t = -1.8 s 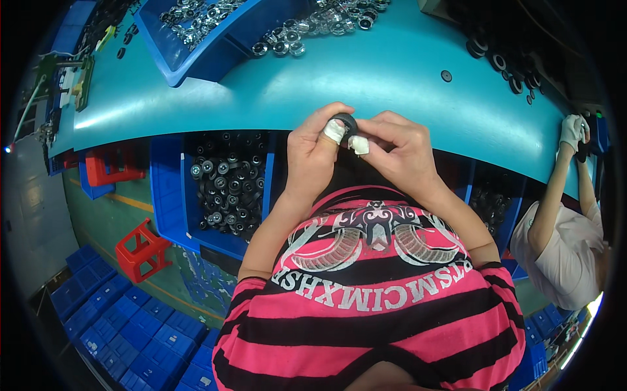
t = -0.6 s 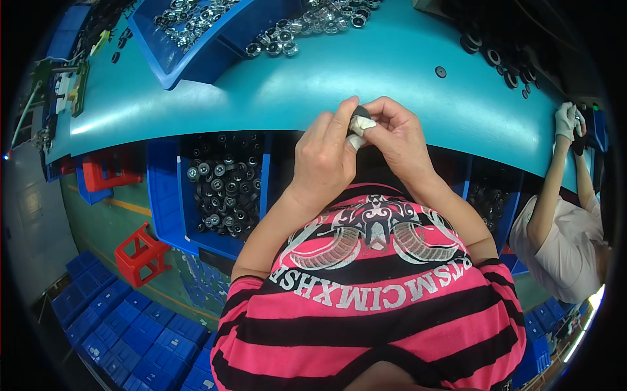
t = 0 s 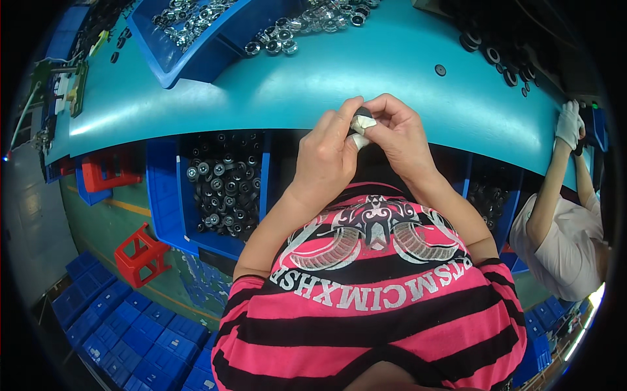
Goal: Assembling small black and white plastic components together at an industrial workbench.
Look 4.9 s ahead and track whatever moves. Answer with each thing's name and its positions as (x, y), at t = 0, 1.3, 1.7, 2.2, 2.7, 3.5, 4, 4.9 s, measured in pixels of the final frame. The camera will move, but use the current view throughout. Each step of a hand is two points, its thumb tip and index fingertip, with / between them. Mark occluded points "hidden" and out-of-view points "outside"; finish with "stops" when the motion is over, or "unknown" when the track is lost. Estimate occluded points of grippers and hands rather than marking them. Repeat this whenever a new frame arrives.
black toy wheel with chrome hub: (361, 118) (351, 128) (355, 122) (350, 117) (353, 127) (358, 123) (355, 121) (362, 127)
left hand: (353, 135)/(359, 100) (353, 148)/(355, 105) (349, 139)/(354, 100) (347, 138)/(347, 99) (351, 145)/(353, 105) (352, 141)/(359, 106) (363, 142)/(356, 102) (380, 141)/(362, 104)
right hand: (361, 124)/(359, 115) (357, 126)/(354, 122) (356, 122)/(360, 118) (358, 121)/(356, 114) (355, 130)/(356, 124) (362, 124)/(359, 120) (378, 112)/(362, 122) (371, 118)/(365, 131)

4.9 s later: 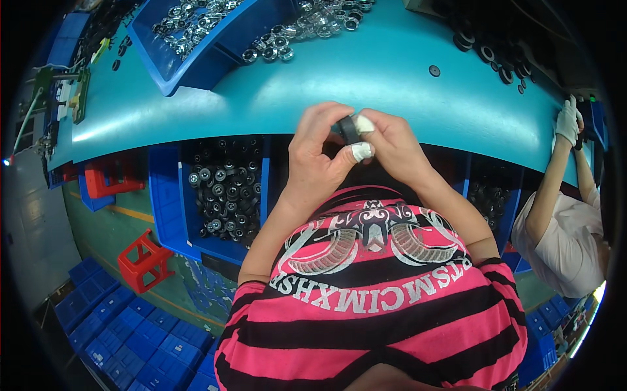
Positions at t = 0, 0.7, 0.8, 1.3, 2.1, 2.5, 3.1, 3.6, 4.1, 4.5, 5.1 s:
chrome wheel hub: hidden hidden hidden hidden hidden hidden hidden (354, 35) (362, 45) (361, 121) (361, 132)
left hand: (367, 144)/(348, 109) (371, 142)/(362, 112) (359, 144)/(349, 118) (330, 157)/(332, 135) (291, 119)/(324, 99) (293, 124)/(319, 111) (279, 123)/(310, 124) (282, 121)/(317, 105) (281, 121)/(309, 104) (291, 122)/(314, 101) (303, 123)/(318, 99)
right hand: (358, 122)/(353, 135) (381, 120)/(370, 119) (423, 102)/(413, 100) (506, 40)/(515, 29) (354, 44)/(348, 20) (357, 44)/(355, 27) (348, 42)/(352, 28) (349, 44)/(345, 31) (359, 56)/(356, 43) (364, 131)/(356, 109) (363, 142)/(354, 124)

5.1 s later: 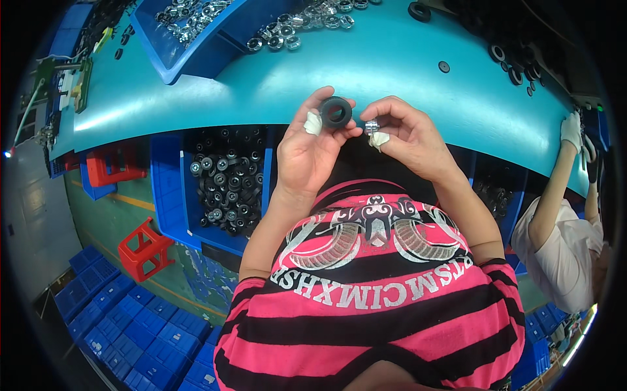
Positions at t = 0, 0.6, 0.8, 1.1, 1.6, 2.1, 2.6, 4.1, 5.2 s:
black rubber tire: (335, 112) (331, 114) (331, 119) (328, 114) (332, 115) (329, 115) (329, 114) (340, 121) (334, 128)
chrome wheel hub: (371, 127) (369, 130) (368, 126) (366, 125) (368, 128) (366, 129) (371, 125) (366, 123) (335, 131)
left hand: (311, 115)/(326, 90) (309, 117)/(322, 97) (301, 115)/(321, 102) (297, 110)/(322, 111) (307, 123)/(325, 111) (301, 120)/(326, 107) (301, 119)/(324, 108) (322, 127)/(340, 101) (332, 128)/(341, 110)
right hand: (372, 138)/(363, 118) (370, 140)/(361, 121) (370, 140)/(361, 119) (371, 140)/(361, 115) (367, 141)/(364, 118) (367, 144)/(362, 120) (366, 143)/(366, 116) (365, 139)/(367, 111) (358, 140)/(349, 113)

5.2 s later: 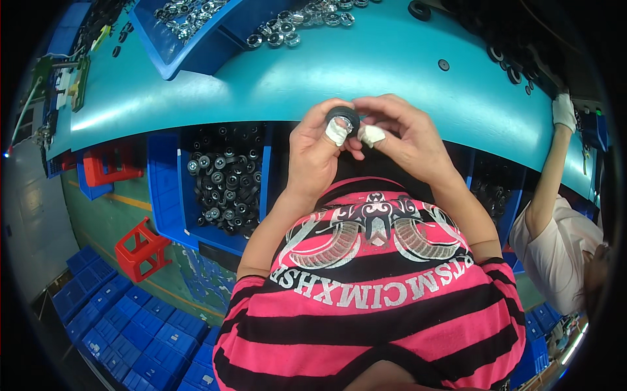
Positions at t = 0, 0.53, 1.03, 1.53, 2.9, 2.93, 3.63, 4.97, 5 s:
black rubber tire: (343, 120) (350, 117) (367, 113) (381, 102) (386, 124) (388, 125) (362, 21) hidden hidden
chrome wheel hub: (344, 124) (351, 124) (368, 115) (382, 108) (389, 123) (392, 124) (367, 22) hidden hidden
black rubber tire: (419, 11) (419, 11) (419, 11) (419, 11) (419, 11) (419, 11) (419, 11) outside outside
left hand: (341, 121)/(350, 103) (356, 122)/(357, 101) (366, 120)/(373, 92) (387, 110)/(390, 85) (380, 134)/(390, 103) (381, 135)/(393, 106) (391, 41)/(373, 8) (189, 145)/(183, 124) (206, 129)/(201, 106)
right hand: (367, 133)/(358, 105) (363, 138)/(359, 108) (382, 125)/(373, 98) (402, 117)/(391, 97) (393, 122)/(384, 107) (394, 123)/(386, 108) (424, 40)/(409, 23) outside outside

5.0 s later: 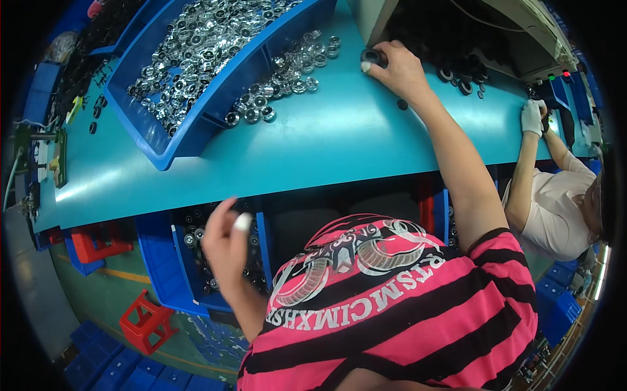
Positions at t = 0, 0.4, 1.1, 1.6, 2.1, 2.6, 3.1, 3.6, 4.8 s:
black rubber tire: (374, 59) (342, 155) (319, 172) (323, 161) (337, 160) (352, 148) (355, 146) (388, 136) (375, 140)
chrome wheel hub: hidden hidden (334, 110) (358, 145) (360, 159) (373, 151) (371, 146) (417, 136) (394, 143)
left hand: (242, 223)/(233, 206) (337, 160)/(344, 138) (308, 175)/(316, 161) (304, 161)/(321, 159) (336, 164)/(338, 145) (370, 157)/(359, 135) (373, 144)/(370, 133) (415, 133)/(411, 121) (403, 148)/(397, 125)
right hand: (366, 70)/(376, 52) (354, 174)/(345, 142) (334, 117)/(329, 106) (361, 156)/(352, 135) (363, 170)/(358, 149) (378, 159)/(376, 145) (384, 162)/(375, 141) (428, 143)/(424, 127) (407, 151)/(396, 137)

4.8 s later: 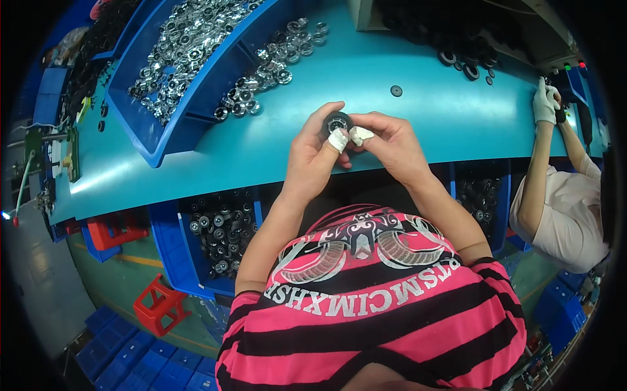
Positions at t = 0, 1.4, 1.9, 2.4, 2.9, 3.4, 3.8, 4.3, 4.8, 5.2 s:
black rubber tire: (337, 125) (342, 132) (333, 129) (337, 127) (323, 125) (329, 131) (332, 131) (329, 128) (336, 132) (342, 123)
chrome wheel hub: (337, 127) hidden (333, 130) (336, 128) (323, 125) (330, 132) (331, 132) (331, 128) (336, 132) (343, 124)
left hand: (345, 132)/(343, 107) (337, 140)/(342, 106) (337, 150)/(340, 113) (339, 140)/(341, 110) (328, 141)/(324, 111) (326, 150)/(328, 118) (324, 147)/(330, 115) (330, 144)/(329, 112) (334, 148)/(335, 115) (341, 141)/(343, 107)
right hand: (353, 135)/(342, 120) (336, 130)/(334, 121) (339, 135)/(335, 129) (338, 129)/(338, 125) (334, 131)/(328, 124) (333, 135)/(329, 129) (333, 133)/(332, 127) (338, 127)/(331, 127) (341, 133)/(334, 128) (345, 125)/(339, 117)

